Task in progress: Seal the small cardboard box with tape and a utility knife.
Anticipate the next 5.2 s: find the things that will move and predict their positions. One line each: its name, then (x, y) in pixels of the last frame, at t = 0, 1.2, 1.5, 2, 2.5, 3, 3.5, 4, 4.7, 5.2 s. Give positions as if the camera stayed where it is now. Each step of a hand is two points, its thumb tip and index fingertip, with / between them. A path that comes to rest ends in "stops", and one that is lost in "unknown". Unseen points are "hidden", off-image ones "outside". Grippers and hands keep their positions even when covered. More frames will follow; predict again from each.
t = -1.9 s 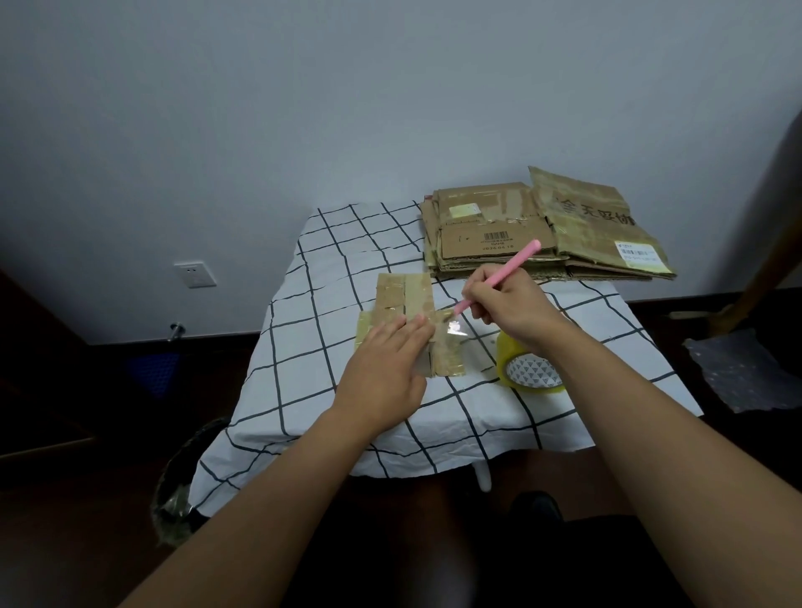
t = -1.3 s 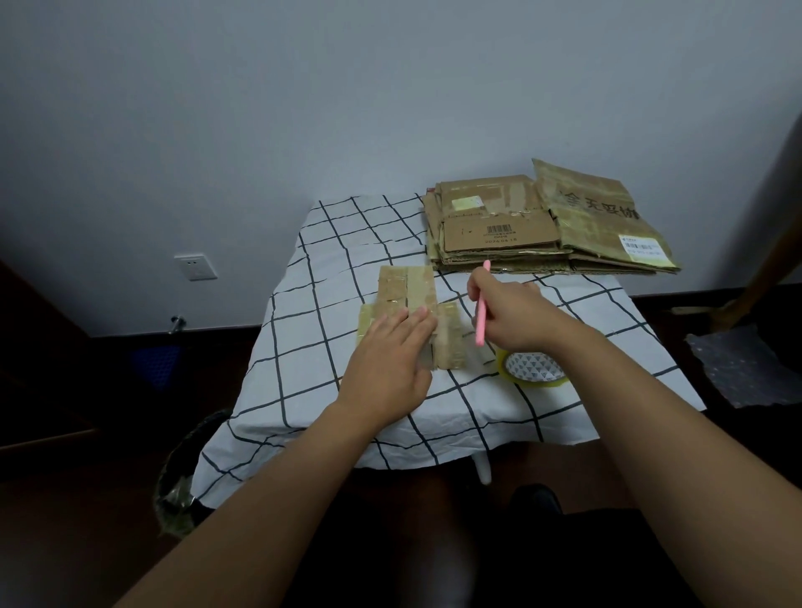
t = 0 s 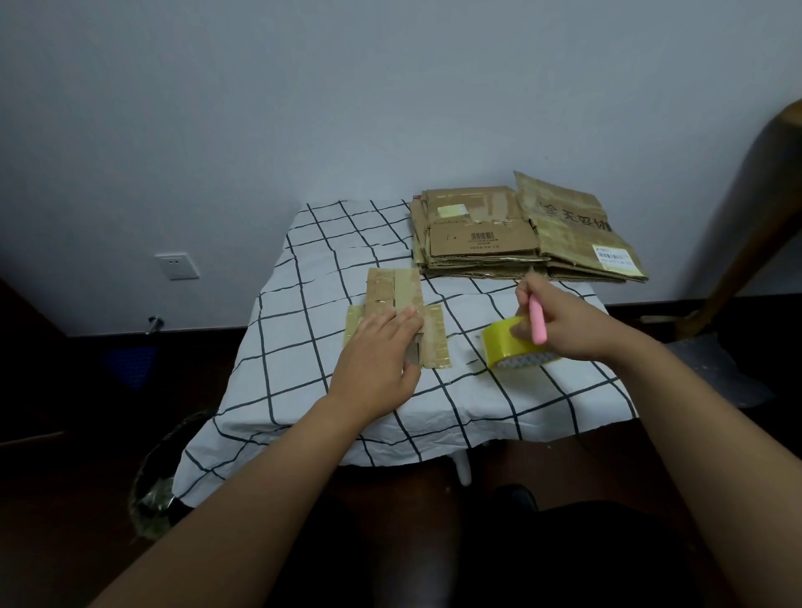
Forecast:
pink utility knife: (536, 313) (452, 315) (470, 319) (440, 333) (436, 320) (432, 329) (434, 332) (440, 333) (448, 324) (449, 327)
left hand: (410, 363)/(417, 322) (412, 358)/(415, 318) (413, 361)/(415, 322) (400, 361)/(407, 310) (380, 346)/(373, 309) (385, 317)/(376, 312) (386, 336)/(373, 329) (369, 335)/(362, 326) (358, 342)/(367, 335) (371, 316)/(368, 343)
right hand: (515, 332)/(523, 312) (434, 322)/(448, 313) (454, 326)/(461, 309) (426, 329)/(440, 328) (416, 322)/(435, 312) (406, 321)/(428, 320) (404, 339)/(418, 315) (418, 338)/(429, 326) (428, 333)/(439, 322) (420, 325)/(446, 324)

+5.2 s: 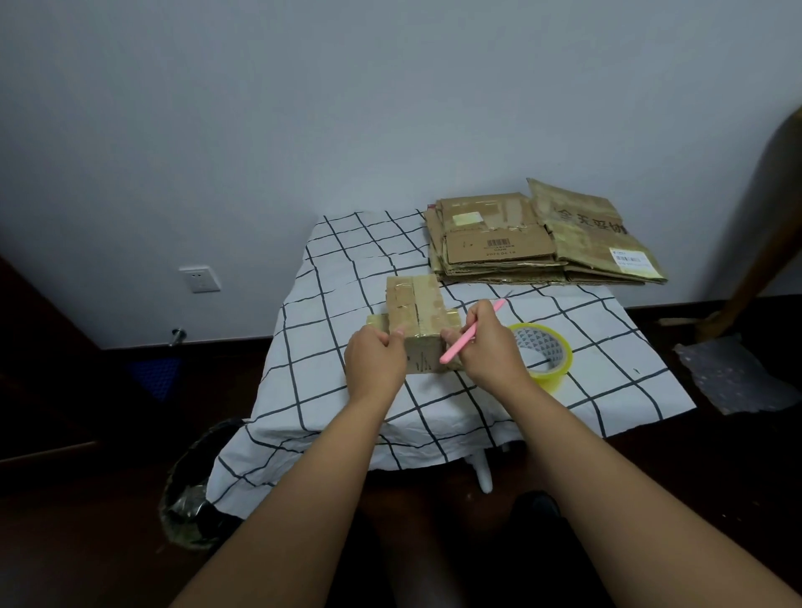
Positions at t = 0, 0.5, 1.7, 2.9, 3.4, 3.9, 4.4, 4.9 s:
small cardboard box: (416, 322) (416, 322) (409, 276) (376, 301) (372, 292) (361, 242) (346, 206) (338, 203)
pink utility knife: (471, 332) (455, 318) (477, 307) (429, 299) (423, 292) (408, 230) (379, 198) (362, 196)
left hand: (394, 324)/(393, 349) (403, 324)/(395, 331) (423, 309)/(383, 311) (360, 309)/(355, 309) (356, 308)/(356, 306) (392, 269)/(332, 243) (368, 221)/(320, 209) (351, 210)/(315, 198)
right hand: (443, 331)/(468, 330) (443, 323)/(449, 322) (456, 285)/(443, 304) (396, 291)/(429, 296) (396, 295)/(424, 289) (386, 225)/(397, 232) (365, 198)/(380, 201) (355, 201)/(362, 198)

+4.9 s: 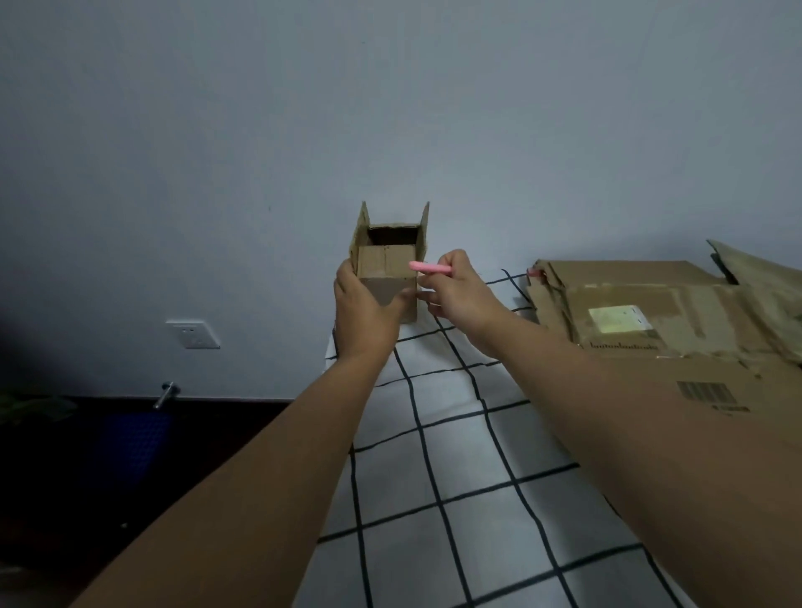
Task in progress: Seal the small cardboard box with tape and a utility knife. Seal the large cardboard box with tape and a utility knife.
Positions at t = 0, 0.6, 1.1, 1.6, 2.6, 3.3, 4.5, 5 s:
pink utility knife: (434, 268) (481, 281) outside outside outside outside outside hidden
large cardboard box with black print: (733, 338) (733, 338) (733, 338) (735, 353) (753, 323) (448, 288) (449, 491) outside
left hand: (411, 286)/(352, 259) (427, 330)/(362, 274) (715, 459)/(674, 349) (774, 476)/(674, 349) (612, 346)/(602, 309) (85, 508)/(70, 411) outside unknown
right hand: (421, 275)/(435, 271) (452, 290)/(473, 283) (784, 385)/(797, 371) outside outside outside (761, 562)/(746, 518) unknown

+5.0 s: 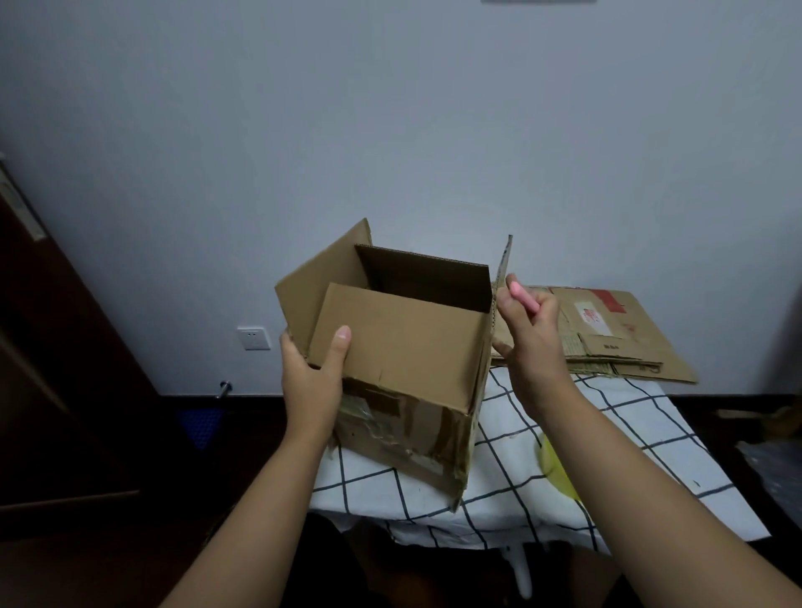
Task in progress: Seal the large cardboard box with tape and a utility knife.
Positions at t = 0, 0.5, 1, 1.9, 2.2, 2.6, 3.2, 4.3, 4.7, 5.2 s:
pink utility knife: (525, 297) (476, 242) (454, 262) (505, 247) (494, 293) (466, 316) (486, 319) (508, 277) (526, 332) (493, 328)
large cardboard box with black print: (399, 374) (392, 364) (391, 364) (388, 367) (388, 370) (386, 375) (394, 383) (408, 359) (434, 379) (438, 379)
left hand: (345, 327)/(307, 313) (342, 326)/(303, 312) (340, 330)/(300, 315) (440, 327)/(437, 301) (426, 326)/(431, 299) (326, 260)/(303, 245) (425, 413)/(398, 340) (349, 312)/(356, 316) (378, 331)/(389, 325) (446, 343)/(445, 313)
right hand: (501, 290)/(514, 290) (440, 250)/(474, 253) (433, 276)/(456, 273) (470, 252)/(495, 251) (449, 300)/(484, 292) (424, 329)/(458, 310) (447, 336)/(481, 318) (465, 286)/(504, 279) (481, 349)/(519, 320) (472, 339)/(483, 314)

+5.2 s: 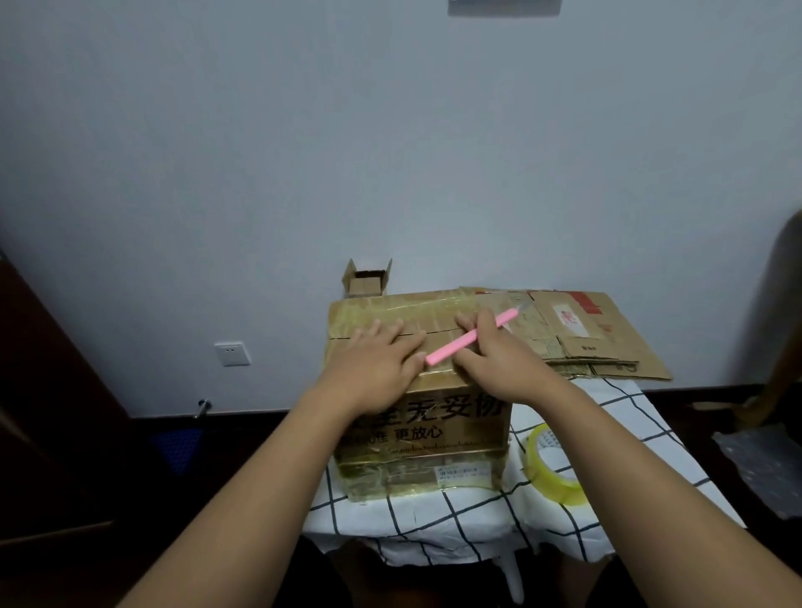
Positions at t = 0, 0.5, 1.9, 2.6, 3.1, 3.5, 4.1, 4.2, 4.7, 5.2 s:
pink utility knife: (472, 336) (574, 409) (483, 313) (460, 335) (458, 341) (458, 339) (463, 295) stops
yellow tape roll: (563, 464) (576, 468) (429, 294) (408, 298) (401, 301) (405, 303) (406, 306) stops
left hand: (427, 353)/(425, 323) (428, 356)/(426, 328) (384, 316)/(381, 272) (379, 312)/(394, 284) (388, 289)/(394, 255) (379, 292)/(394, 281) (403, 316)/(395, 294) (405, 318)/(398, 294) (408, 323)/(397, 300) (405, 317)/(401, 271)
right hand: (452, 348)/(462, 322) (559, 428)/(574, 413) (448, 342)/(472, 312) (442, 345)/(446, 330) (441, 355)/(444, 335) (439, 353)/(445, 333) (429, 317)/(450, 291) (445, 303)/(454, 285) (457, 307)/(454, 286) (457, 304)/(454, 287)

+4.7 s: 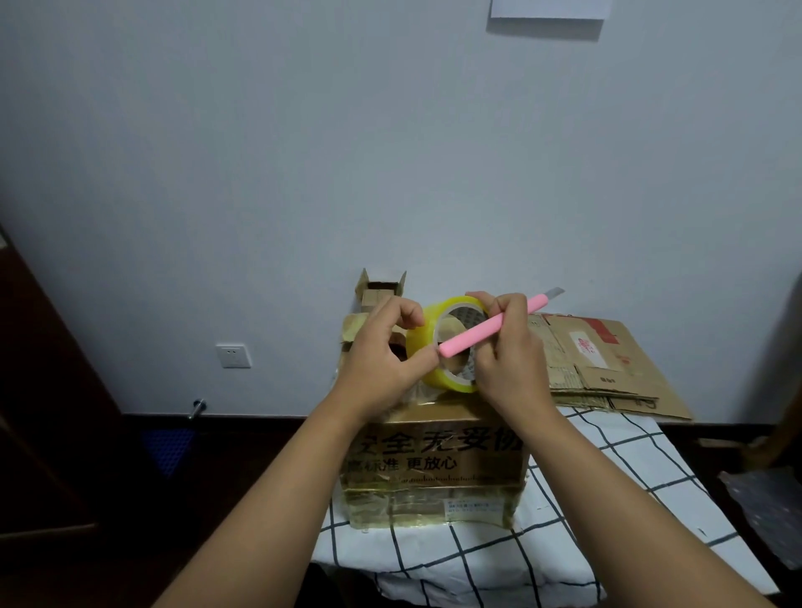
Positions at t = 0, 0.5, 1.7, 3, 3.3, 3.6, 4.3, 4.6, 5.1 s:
left hand: (440, 350)/(428, 324) (435, 342)/(432, 292) (460, 370)/(427, 337) (426, 344)/(417, 320) (425, 343)/(418, 325) (429, 347)/(420, 326) (431, 343)/(429, 340) (432, 345)/(423, 321) (433, 345)/(426, 343)

